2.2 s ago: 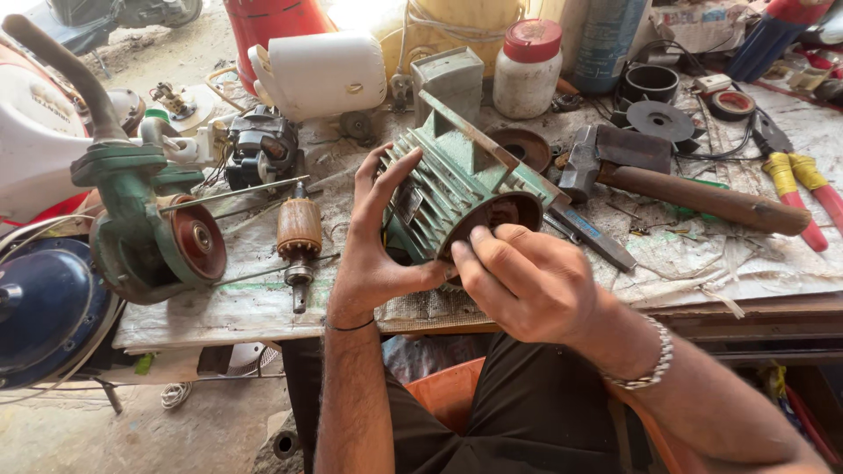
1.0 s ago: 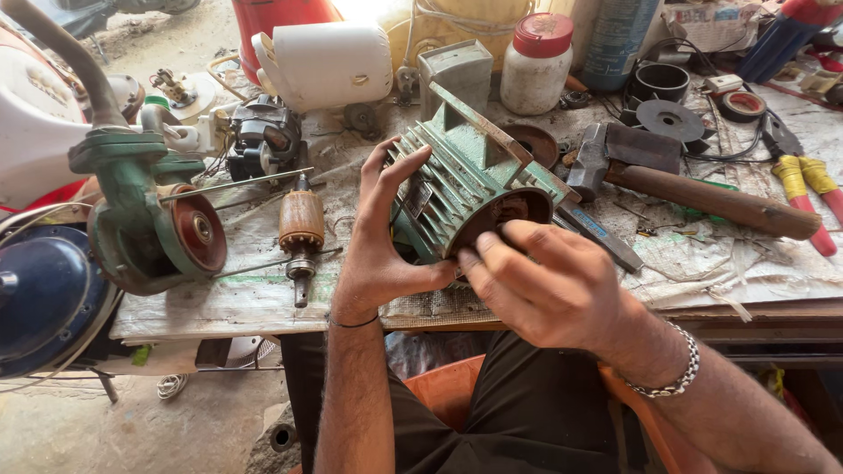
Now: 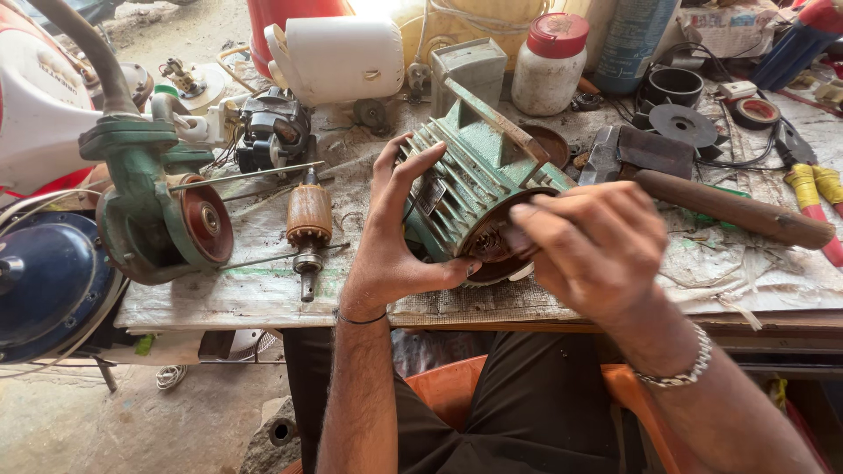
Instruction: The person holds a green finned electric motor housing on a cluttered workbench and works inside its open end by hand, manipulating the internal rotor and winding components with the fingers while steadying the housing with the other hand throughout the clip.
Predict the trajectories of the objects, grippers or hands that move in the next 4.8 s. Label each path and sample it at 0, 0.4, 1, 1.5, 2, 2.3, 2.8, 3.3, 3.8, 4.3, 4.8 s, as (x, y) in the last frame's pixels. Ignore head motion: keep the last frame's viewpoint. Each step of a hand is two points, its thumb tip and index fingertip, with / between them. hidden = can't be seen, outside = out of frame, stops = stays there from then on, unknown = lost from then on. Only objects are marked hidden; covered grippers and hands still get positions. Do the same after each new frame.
small brown sandpaper piece: (518, 241) (502, 249) (484, 249) (496, 243) (490, 257) (486, 264) (490, 268) (488, 271) (506, 273) (503, 244) (495, 237)
left hand: (467, 268)/(439, 147) (465, 268)/(438, 147) (461, 269)/(438, 148) (461, 270)/(434, 147) (445, 296)/(430, 158) (440, 288)/(430, 159) (472, 266)/(431, 157) (470, 261)/(432, 156) (462, 264)/(432, 161) stops
right hand: (521, 215)/(521, 207) (509, 225)/(504, 223) (508, 239)/(492, 221) (515, 229)/(504, 221) (491, 253)/(497, 233) (479, 296)/(498, 299) (527, 324)/(513, 312) (515, 308)/(496, 273) (511, 308)/(491, 279) (522, 286)/(521, 240) (495, 265)/(494, 240)

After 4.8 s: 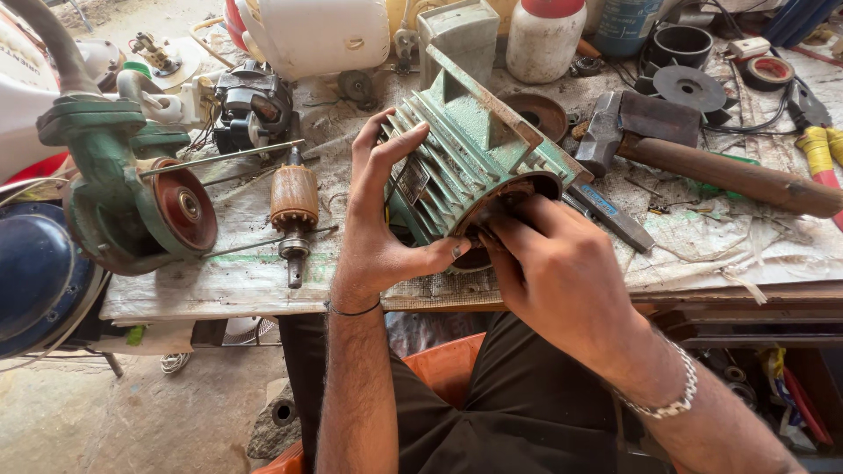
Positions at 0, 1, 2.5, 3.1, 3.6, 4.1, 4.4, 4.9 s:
right hand: (490, 244)/(488, 218) (508, 244)/(512, 210) (488, 225)/(490, 220) (509, 232)/(497, 208) (498, 246)/(506, 211) (498, 247)/(508, 216) (482, 229)/(492, 209) (483, 239)/(502, 217)

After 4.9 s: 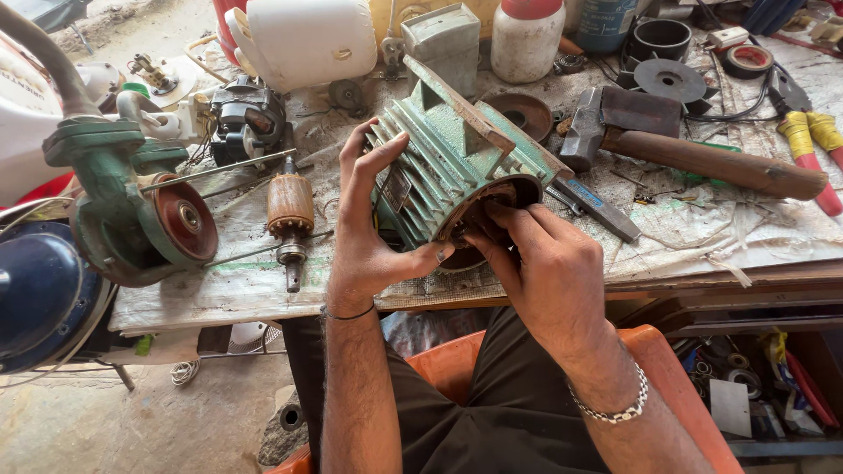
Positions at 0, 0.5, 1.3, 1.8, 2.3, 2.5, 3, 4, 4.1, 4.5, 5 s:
right hand: (476, 237)/(493, 215) (482, 247)/(482, 212) (479, 237)/(478, 210) (472, 233)/(474, 217) (465, 244)/(484, 241) (472, 245)/(476, 224) (476, 243)/(478, 222) (471, 253)/(484, 253) (474, 251)/(478, 242) (477, 256)/(495, 255) (487, 266)/(501, 263)

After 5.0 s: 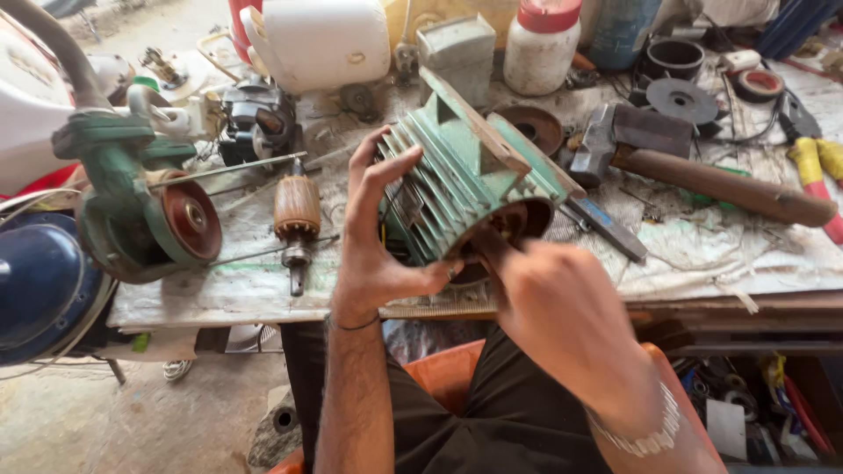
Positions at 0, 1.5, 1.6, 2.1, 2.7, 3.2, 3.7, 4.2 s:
right hand: (490, 277)/(504, 275) (503, 262)/(525, 266) (499, 269)/(512, 260) (484, 264)/(484, 243) (480, 253)/(470, 230) (490, 277)/(497, 268) (514, 280)/(523, 289) (526, 281)/(528, 287)

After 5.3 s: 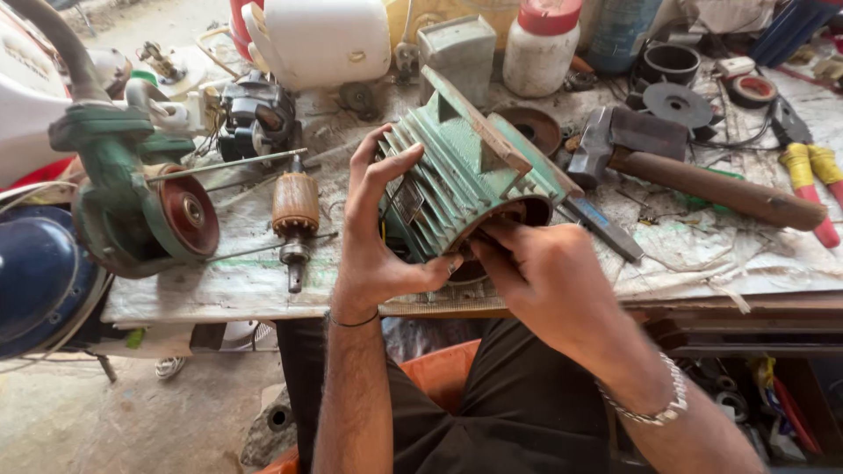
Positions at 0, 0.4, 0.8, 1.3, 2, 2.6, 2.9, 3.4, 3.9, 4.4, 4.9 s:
right hand: (481, 253)/(479, 236) (482, 262)/(477, 239) (495, 281)/(483, 245) (511, 277)/(487, 233) (515, 273)/(504, 254) (505, 265)/(493, 224) (507, 273)/(496, 238) (510, 274)/(505, 247) (480, 265)/(479, 249) (485, 265)/(481, 239) (505, 242)/(507, 223)

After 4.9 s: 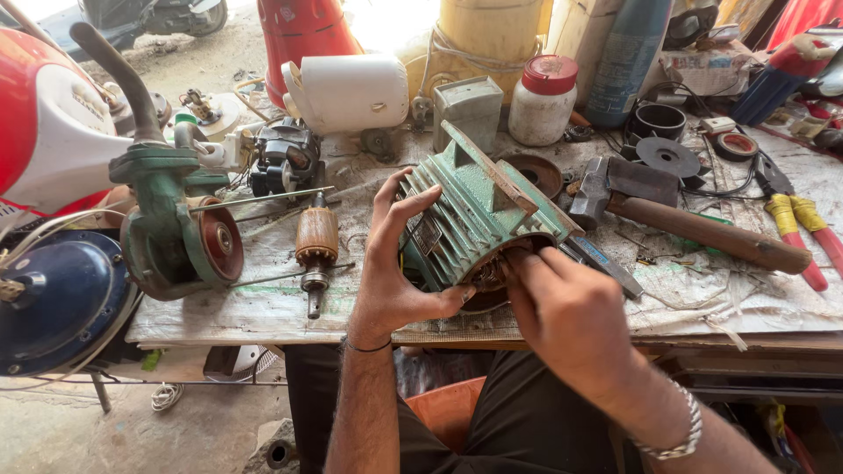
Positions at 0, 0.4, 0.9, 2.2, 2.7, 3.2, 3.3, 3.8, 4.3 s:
right hand: (511, 278)/(512, 260) (503, 298)/(498, 271) (509, 275)/(505, 258) (527, 303)/(536, 329) (499, 294)/(489, 285) (487, 313)/(487, 280) (488, 308)/(484, 279) (477, 307)/(475, 283) (480, 304)/(493, 288)

